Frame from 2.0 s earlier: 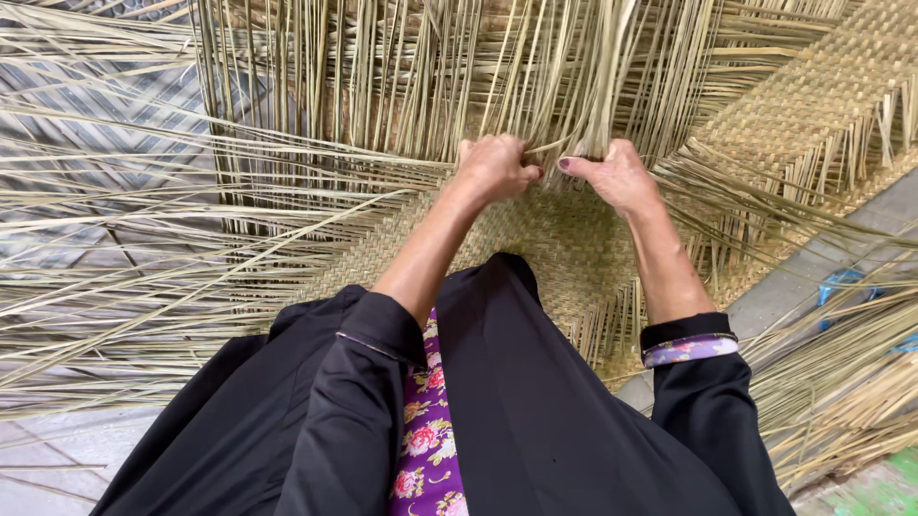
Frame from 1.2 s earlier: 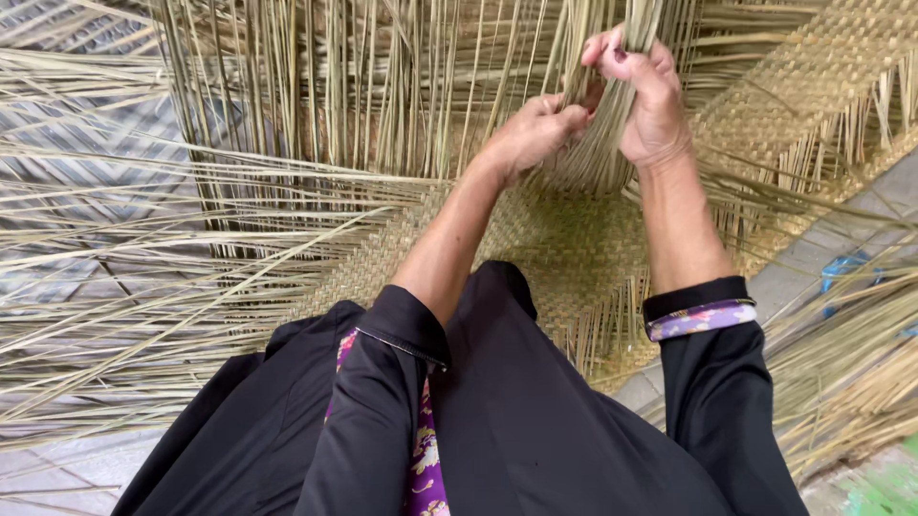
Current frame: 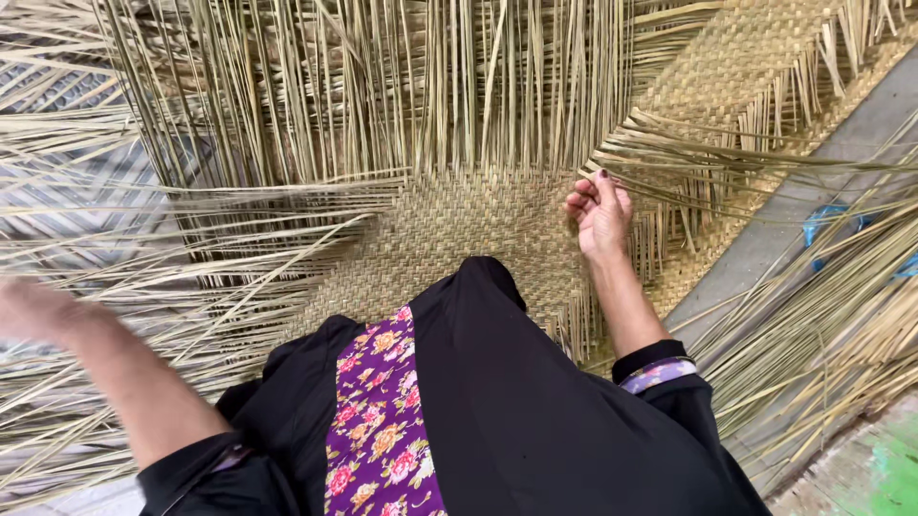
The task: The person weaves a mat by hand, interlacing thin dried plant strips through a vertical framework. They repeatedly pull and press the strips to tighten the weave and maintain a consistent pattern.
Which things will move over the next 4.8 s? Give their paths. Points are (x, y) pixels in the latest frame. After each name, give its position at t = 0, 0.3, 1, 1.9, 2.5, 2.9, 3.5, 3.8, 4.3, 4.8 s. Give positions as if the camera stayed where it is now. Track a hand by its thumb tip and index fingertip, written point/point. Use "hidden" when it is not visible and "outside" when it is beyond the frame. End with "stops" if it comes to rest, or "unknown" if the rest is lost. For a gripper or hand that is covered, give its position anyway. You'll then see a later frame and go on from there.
bunch of dried plant strips: (524, 93) (524, 93) (524, 93) (519, 85) (514, 81) (509, 83) (511, 83) (515, 84) (507, 80) (514, 79)
left hand: outside (361, 148)/(347, 122) (413, 187)/(412, 171) (427, 162)/(415, 168) (426, 169)/(423, 158) (420, 164)/(425, 167) (444, 165)/(450, 160) (436, 158)/(436, 158) (446, 145)/(444, 152) (465, 159)/(464, 159)
right hand: (600, 171)/(591, 181) (520, 216)/(516, 203) (580, 133)/(578, 136) (575, 143)/(571, 137) (573, 145)/(574, 138) (573, 146)/(572, 133) (561, 145)/(563, 153) (559, 143)/(560, 143) (555, 145)/(549, 147) (553, 145)/(557, 144)

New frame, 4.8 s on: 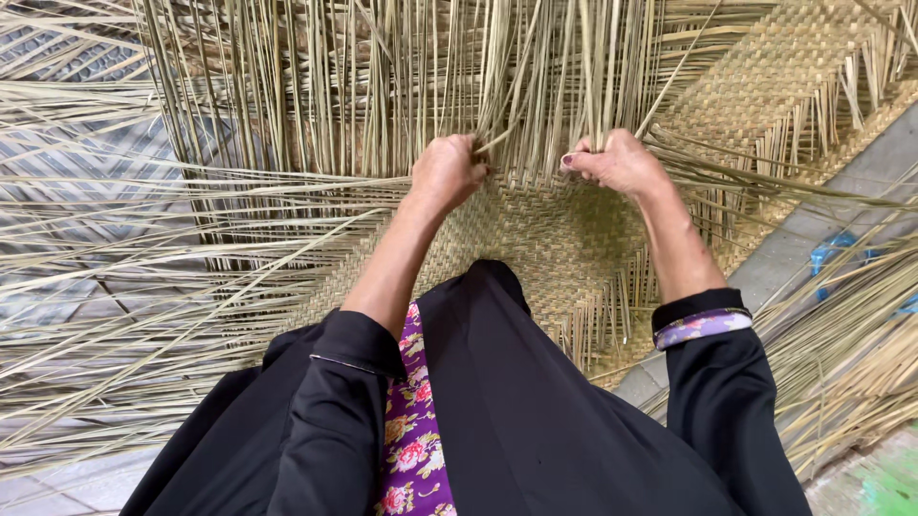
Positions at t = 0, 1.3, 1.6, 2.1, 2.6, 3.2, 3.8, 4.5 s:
bunch of dried plant strips: (542, 93) (563, 103) (546, 92) (552, 84) (535, 89) (550, 89) (573, 87) (508, 98)
left hand: (487, 168)/(485, 167) (501, 176)/(503, 164) (506, 167)/(497, 163) (510, 152)/(506, 147) (519, 166)/(506, 163) (522, 168)/(514, 164) (535, 145)/(535, 146) (437, 153)/(439, 152)
right hand: (574, 160)/(578, 160) (564, 174)/(566, 166) (558, 160)/(561, 171) (555, 165)/(562, 158) (538, 162)/(551, 179) (537, 159)/(543, 162) (561, 124)/(560, 131) (591, 141)/(578, 141)

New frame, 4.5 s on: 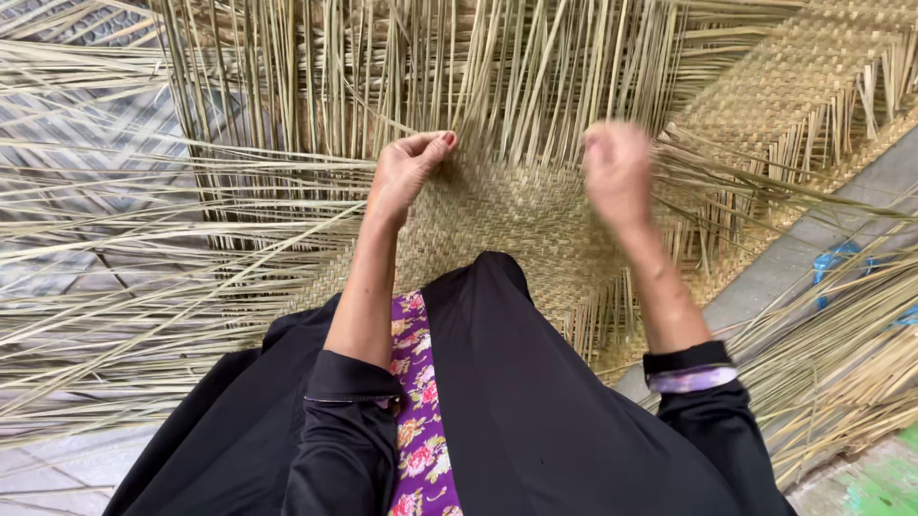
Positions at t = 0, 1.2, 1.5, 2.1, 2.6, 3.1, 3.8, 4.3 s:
bunch of dried plant strips: (524, 86) (561, 97) (561, 97) (561, 97) (561, 97) (561, 97) (592, 98) (580, 96)
long thin dried plant strip: hidden (244, 190) (172, 209) (275, 174) hidden hidden hidden hidden
left hand: (448, 140)/(450, 139) (345, 195)/(320, 179) (88, 238)/(57, 242) (444, 166)/(455, 146) (443, 158)/(441, 152) (458, 165)/(440, 165) (443, 158)/(438, 164) (441, 162)/(438, 166)
right hand: (606, 135)/(592, 134) (645, 192)/(639, 201) (639, 201)/(629, 205) (588, 199)/(593, 179) (586, 184)/(583, 180) (623, 155)/(620, 164) (625, 187)/(619, 177) (604, 166)/(601, 169)

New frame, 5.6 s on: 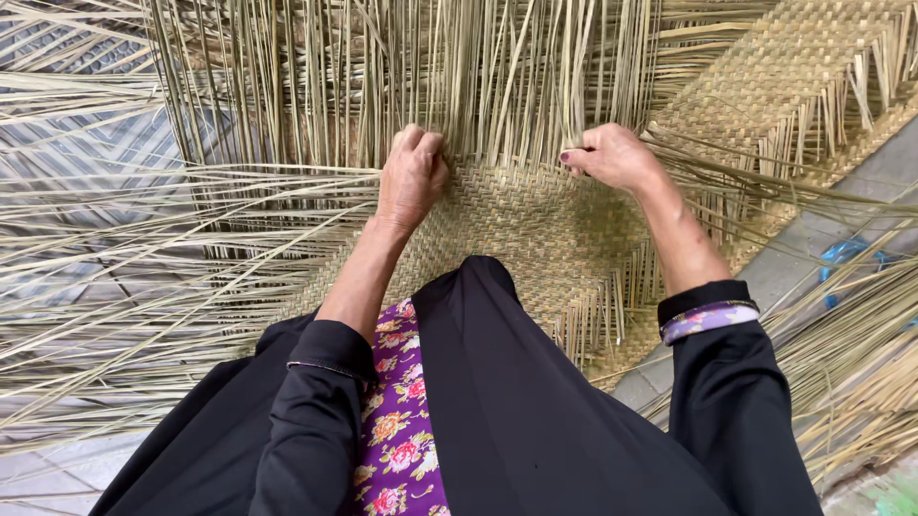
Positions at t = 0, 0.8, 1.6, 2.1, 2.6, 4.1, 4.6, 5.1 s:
bunch of dried plant strips: (531, 86) (526, 83) (543, 83) (525, 84) (539, 82) (529, 80) (544, 76) (563, 79)
left hand: (435, 161)/(436, 155) (451, 157)/(443, 155) (462, 151)/(460, 160) (459, 145)/(464, 153) (481, 155)/(474, 159) (505, 163)/(501, 163) (523, 156)/(499, 157) (542, 107)/(550, 96)
right hand: (572, 153)/(576, 166) (567, 150)/(566, 161) (565, 159)/(569, 155) (548, 149)/(551, 162) (548, 159)/(560, 153) (527, 147)/(542, 155) (537, 157)/(538, 141) (554, 63)/(552, 70)

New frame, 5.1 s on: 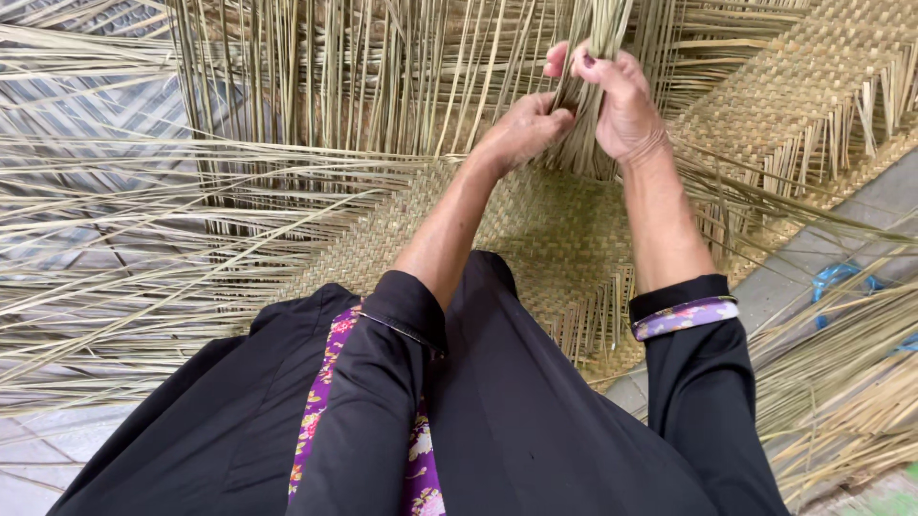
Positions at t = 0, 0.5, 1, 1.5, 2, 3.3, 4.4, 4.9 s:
bunch of dried plant strips: (588, 86) (583, 89) (557, 86) (557, 86) (557, 86) (557, 86) (559, 93) (568, 94)
left hand: (563, 112)/(571, 103) (544, 137)/(541, 146) (471, 139)/(439, 119) (433, 130)/(423, 117) (112, 151)/(100, 148) (439, 146)/(449, 137) (445, 155)/(459, 145) (441, 151)/(446, 153)
right hand: (583, 68)/(580, 76) (579, 41)/(577, 46) (570, 172)/(569, 154) (512, 209)/(540, 164) (518, 214)/(544, 172) (608, 164)/(608, 159) (620, 156)/(614, 162) (627, 167)/(622, 162)

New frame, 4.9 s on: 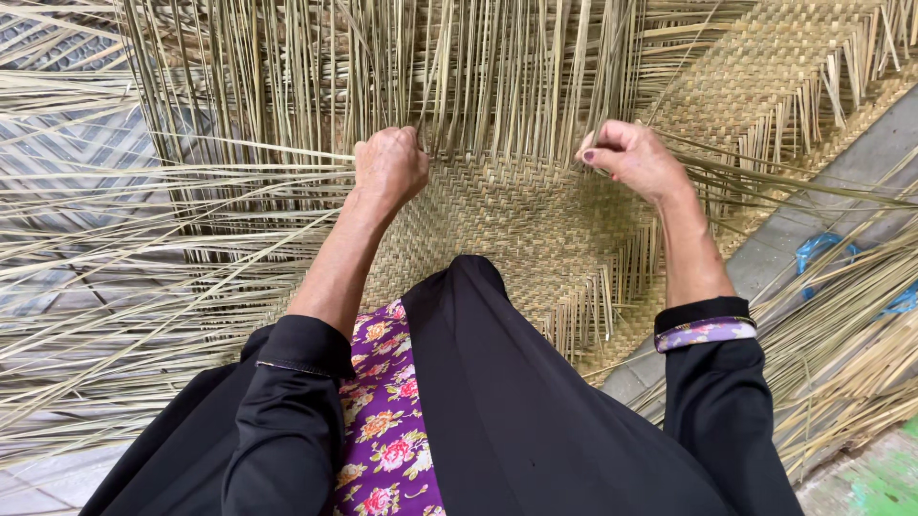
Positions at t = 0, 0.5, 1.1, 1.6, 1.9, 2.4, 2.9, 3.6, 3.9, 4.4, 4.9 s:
bunch of dried plant strips: (531, 86) (521, 80) (531, 75) (527, 76) (525, 74) (533, 70) (515, 72) (517, 69) (522, 65) (505, 66) (520, 67)
left hand: (410, 153)/(416, 155) (422, 152)/(430, 148) (436, 147)/(440, 148) (447, 143)/(436, 154) (446, 137)/(444, 140) (461, 149)/(459, 144) (455, 143)/(447, 149) (465, 139)/(470, 139) (466, 147)/(468, 155) (477, 137)/(472, 143) (481, 140)/(478, 146)
right hand: (597, 154)/(591, 148) (564, 155)/(570, 150) (577, 150)/(578, 144) (560, 144)/(560, 157) (551, 147)/(558, 150) (562, 154)/(557, 145) (534, 141)/(542, 148) (543, 153)/(537, 149) (531, 141)/(534, 151) (533, 137)/(524, 136) (524, 147)/(525, 141)

